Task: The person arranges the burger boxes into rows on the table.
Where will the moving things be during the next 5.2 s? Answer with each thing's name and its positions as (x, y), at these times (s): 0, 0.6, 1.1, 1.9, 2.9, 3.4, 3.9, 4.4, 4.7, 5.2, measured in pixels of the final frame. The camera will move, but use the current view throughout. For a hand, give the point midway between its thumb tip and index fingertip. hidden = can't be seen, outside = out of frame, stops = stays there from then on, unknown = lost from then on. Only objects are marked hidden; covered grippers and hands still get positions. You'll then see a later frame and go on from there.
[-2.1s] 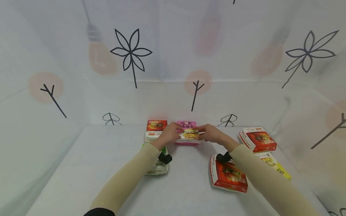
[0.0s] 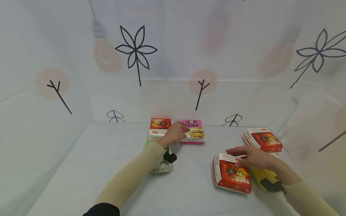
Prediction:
red and white burger box: (232, 173) (229, 172) (217, 167) (203, 164) (201, 163) (201, 163) (201, 163) stops
right hand: (236, 159) (233, 159) (222, 156) (209, 152) stops

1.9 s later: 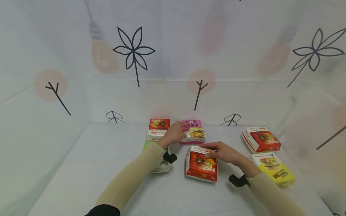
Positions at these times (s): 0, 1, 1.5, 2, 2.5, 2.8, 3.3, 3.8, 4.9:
left hand: (192, 132) (194, 142) (195, 159) (196, 162) (194, 159) (193, 159) (197, 158) stops
right hand: (208, 152) (206, 151) (206, 151) (206, 150) (207, 151) (207, 153) (205, 152) (209, 152) (211, 160)

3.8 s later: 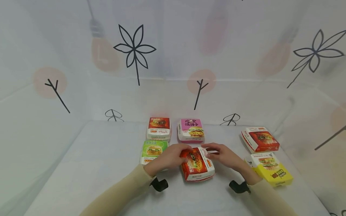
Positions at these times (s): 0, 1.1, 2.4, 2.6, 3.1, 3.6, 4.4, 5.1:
left hand: (196, 157) (198, 158) (195, 155) (198, 157) (203, 163) stops
right hand: (208, 152) (211, 159) (212, 160) (211, 160) (210, 162) (214, 161) (256, 132) (273, 125)

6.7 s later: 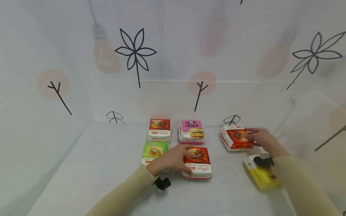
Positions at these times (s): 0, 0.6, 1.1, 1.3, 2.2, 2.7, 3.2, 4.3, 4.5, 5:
red and white burger box: (237, 138) (229, 136) (226, 135) (224, 135) (225, 135) (224, 135) (221, 134) (223, 134) (223, 135) (226, 137)
left hand: (201, 166) (201, 166) (203, 153) (207, 140) (221, 127) (222, 131) (221, 131) (223, 132) (224, 134) (228, 136)
right hand: (251, 133) (243, 132) (240, 131) (239, 130) (238, 130) (238, 130) (238, 131) (238, 135) (240, 134) (235, 132)

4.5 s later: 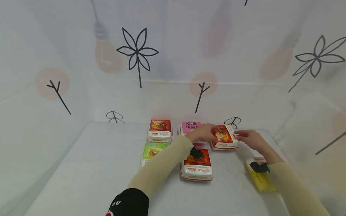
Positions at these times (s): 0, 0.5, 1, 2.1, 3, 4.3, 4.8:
right hand: (241, 136) (236, 134) (237, 135) (239, 136) (239, 140) (240, 140) (254, 140)

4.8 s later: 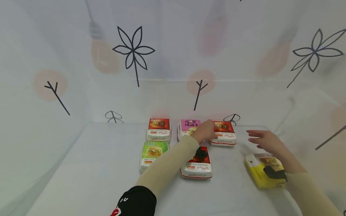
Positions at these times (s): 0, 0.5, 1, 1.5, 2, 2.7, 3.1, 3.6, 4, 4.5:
yellow and white burger box: (267, 170) (267, 170) (270, 171) (268, 170) (259, 168) (246, 168) (242, 167) (238, 166) stops
right hand: (253, 137) (275, 148) (279, 157) (276, 158) (268, 158) (255, 156) (250, 155) stops

